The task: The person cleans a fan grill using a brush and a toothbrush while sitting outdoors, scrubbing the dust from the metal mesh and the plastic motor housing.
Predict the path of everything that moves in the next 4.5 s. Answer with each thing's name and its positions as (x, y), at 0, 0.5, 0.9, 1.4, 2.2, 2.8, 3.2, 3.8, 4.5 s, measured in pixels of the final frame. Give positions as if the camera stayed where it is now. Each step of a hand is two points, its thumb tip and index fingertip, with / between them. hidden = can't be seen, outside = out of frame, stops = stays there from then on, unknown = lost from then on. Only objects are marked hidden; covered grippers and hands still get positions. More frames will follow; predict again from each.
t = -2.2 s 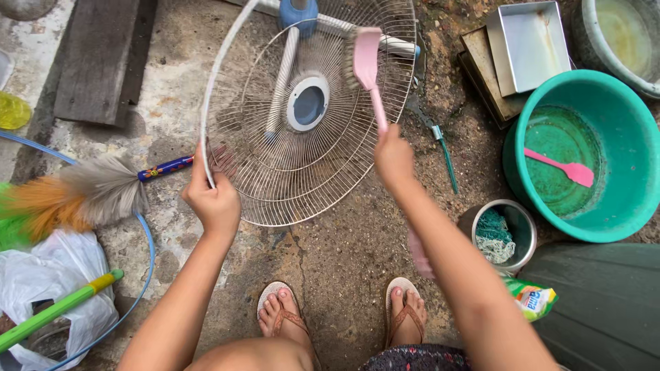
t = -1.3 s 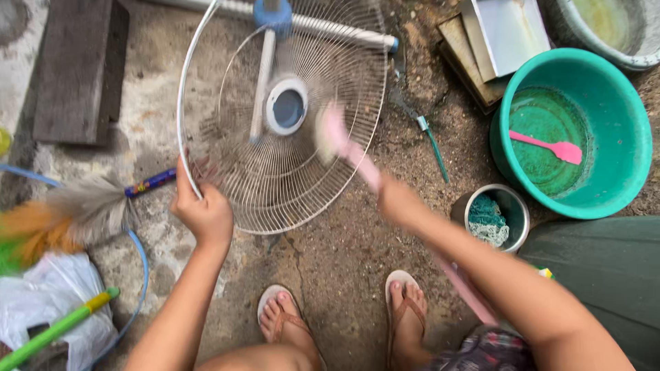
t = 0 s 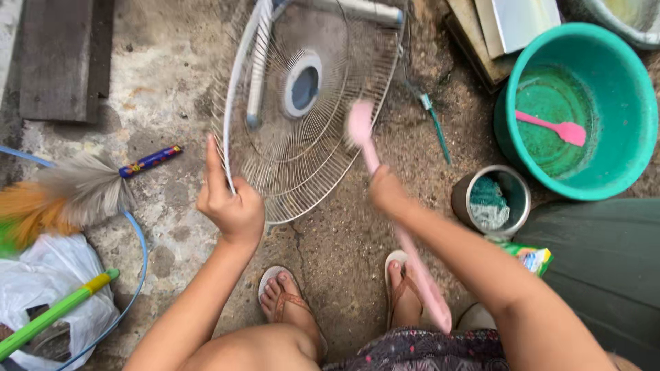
round wire fan grill: (305, 89) (315, 97) (300, 96) (301, 85) (279, 126) (274, 79) (275, 85) (272, 85) (267, 80)
long pink scrub brush: (396, 211) (398, 196) (422, 184) (405, 277) (440, 175) (350, 198) (391, 158) (358, 208) (382, 239)
left hand: (229, 180)/(211, 142) (239, 185)/(221, 145) (214, 184)/(193, 144) (202, 153)/(186, 116) (233, 204)/(218, 199) (190, 176)/(168, 139) (188, 172)/(167, 135) (187, 176)/(165, 141) (178, 168)/(154, 133)
right hand: (377, 173)/(383, 176) (381, 172)/(391, 158) (396, 168)/(402, 159) (356, 260)/(352, 249) (420, 143)/(415, 158) (338, 170)/(340, 161) (364, 139)/(370, 132) (339, 173)/(341, 172) (347, 219)/(345, 199)

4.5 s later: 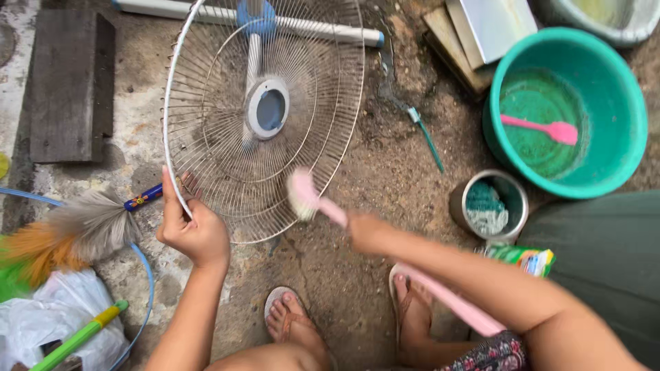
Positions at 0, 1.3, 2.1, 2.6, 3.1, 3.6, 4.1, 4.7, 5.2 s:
round wire fan grill: (267, 109) (236, 127) (243, 127) (253, 102) (290, 163) (329, 181) (315, 164) (323, 149) (367, 186)
long pink scrub brush: (390, 255) (369, 249) (425, 169) (460, 140) (436, 149) (448, 170) (403, 198) (452, 199) (452, 200)
left hand: (186, 196)/(163, 165) (168, 202)/(143, 183) (282, 214)/(274, 213) (104, 189)/(141, 207) (208, 229)/(234, 238) (295, 270)/(311, 290) (329, 227)/(331, 181) (242, 145)/(215, 140) (284, 221)/(283, 228)
right hand: (354, 236)/(351, 216) (340, 249)/(331, 241) (409, 155)/(410, 157) (459, 119)/(450, 121) (435, 133)/(420, 138) (417, 155)/(409, 133) (371, 163)/(363, 135) (424, 174)/(423, 153) (444, 166)/(444, 177)

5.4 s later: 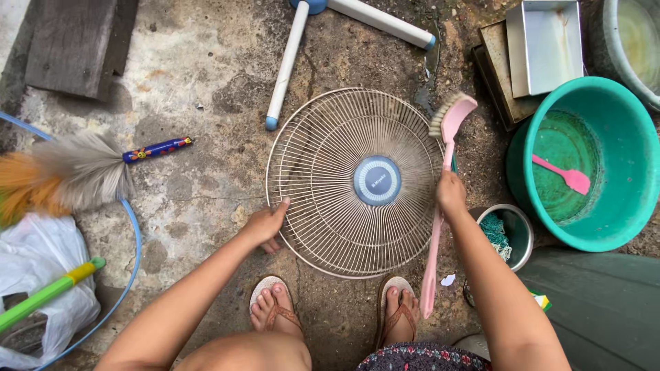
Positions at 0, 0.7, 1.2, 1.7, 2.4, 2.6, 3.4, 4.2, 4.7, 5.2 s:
round wire fan grill: (367, 182) (361, 173) (362, 174) (362, 178) (363, 181) (364, 179) (365, 178) (360, 174) (355, 174) (373, 191)
long pink scrub brush: (442, 202) (452, 216) (453, 215) (467, 224) (443, 173) (487, 252) (471, 193) (532, 225) (427, 236) (428, 162)
left hand: (286, 200)/(281, 220) (334, 242)/(348, 188) (332, 244)/(348, 191) (332, 247)/(347, 194) (332, 248)/(347, 195) (331, 248)/(347, 194) (331, 246)/(346, 193) (330, 195)/(346, 149) (334, 104)/(303, 90) (313, 180)/(286, 153)
right hand: (447, 169)/(443, 177) (398, 180)/(382, 151) (399, 175)/(390, 145) (412, 179)/(399, 150) (400, 119)/(400, 92) (423, 202)/(410, 174) (437, 138)/(441, 110) (496, 170)/(493, 185) (440, 200)/(427, 213) (437, 121)/(420, 134)

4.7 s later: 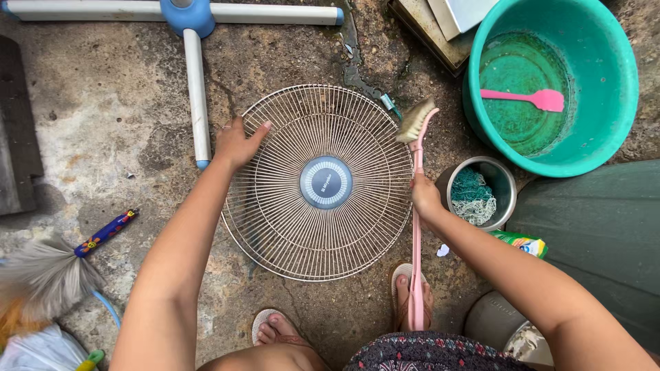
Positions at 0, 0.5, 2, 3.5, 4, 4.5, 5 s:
round wire fan grill: (322, 182) (342, 197) (326, 173) (319, 164) (322, 167) (330, 169) (335, 175)
long pink scrub brush: (418, 214) (388, 145) (410, 195) (389, 156) (400, 152) (433, 154) (451, 178)
left hand: (269, 126)/(238, 121) (277, 210)/(244, 191) (311, 257)/(310, 205) (306, 256)/(303, 202) (307, 259)/(304, 205) (309, 260)/(309, 205) (309, 263)/(313, 209)
right hand: (417, 174)/(410, 190) (381, 101)/(370, 118) (334, 182)/(306, 163) (320, 140)/(292, 119) (335, 140)/(307, 115) (365, 145)/(342, 124) (376, 152)/(354, 131)

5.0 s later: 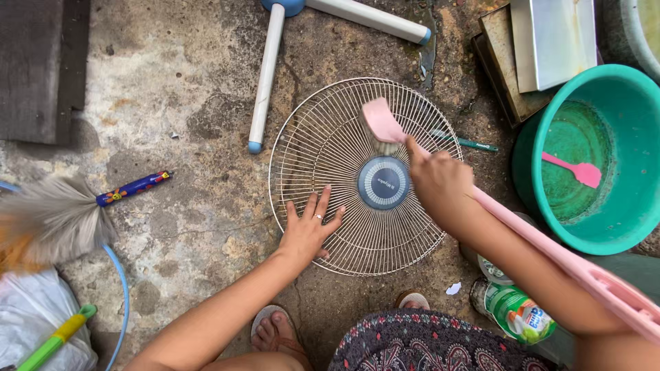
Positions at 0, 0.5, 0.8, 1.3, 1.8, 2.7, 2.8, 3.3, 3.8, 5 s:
round wire fan grill: (374, 179) (368, 168) (367, 168) (361, 181) (365, 184) (362, 164) stops
long pink scrub brush: (500, 213) (470, 211) (442, 213) (440, 144) (482, 230) (498, 204) (496, 206) (497, 205) (493, 206) (450, 220)
left hand: (326, 259)/(344, 207) (300, 158)/(271, 135) (293, 143)/(265, 136) (312, 255)/(308, 254) (338, 247)/(343, 175) (342, 234)/(341, 162) (342, 234)/(343, 162) (343, 236)/(343, 164) (342, 233)/(342, 161) (295, 130)/(267, 122)
right hand: (430, 169)/(411, 142) (470, 153)/(468, 164) (459, 170)/(451, 178) (419, 101)/(422, 109) (417, 185)/(394, 156) (424, 173)/(394, 147) (423, 173)/(393, 147) (418, 174)/(387, 148) (414, 172)/(387, 146) (470, 171)/(454, 186)

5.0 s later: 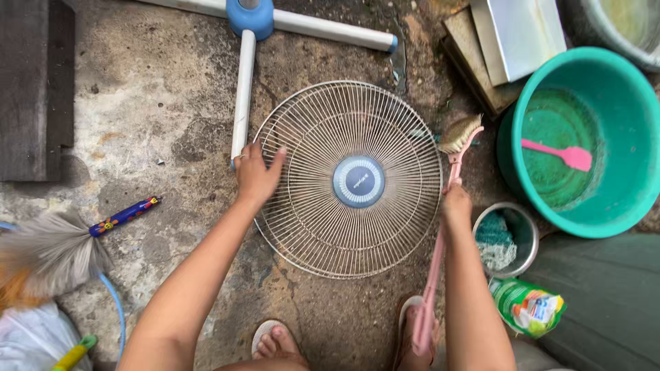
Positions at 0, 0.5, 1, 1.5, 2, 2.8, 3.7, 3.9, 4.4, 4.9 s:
round wire fan grill: (354, 180) (348, 197) (353, 188) (347, 195) (342, 192) (352, 196) (351, 194) (356, 204) (357, 187) (345, 201)
long pink scrub brush: (443, 229) (436, 186) (467, 167) (381, 182) (462, 209) (489, 220) (507, 212) (521, 216) (458, 227) (428, 212)
left hand: (283, 150)/(255, 143) (278, 234)/(254, 233) (321, 260)/(295, 217) (330, 265)/(317, 195) (327, 263)/(314, 193) (328, 268)/(318, 197) (329, 264)/(317, 193) (328, 274)/(321, 202) (300, 176)/(264, 149) (278, 230)/(244, 232)
right hand: (459, 179)/(444, 194) (440, 149)/(431, 163) (415, 132)/(414, 118) (326, 153)/(308, 128) (361, 177)/(343, 158) (410, 187)/(386, 163) (439, 165)/(427, 140) (452, 176)/(441, 154) (460, 176)/(447, 190) (431, 166)/(423, 175)

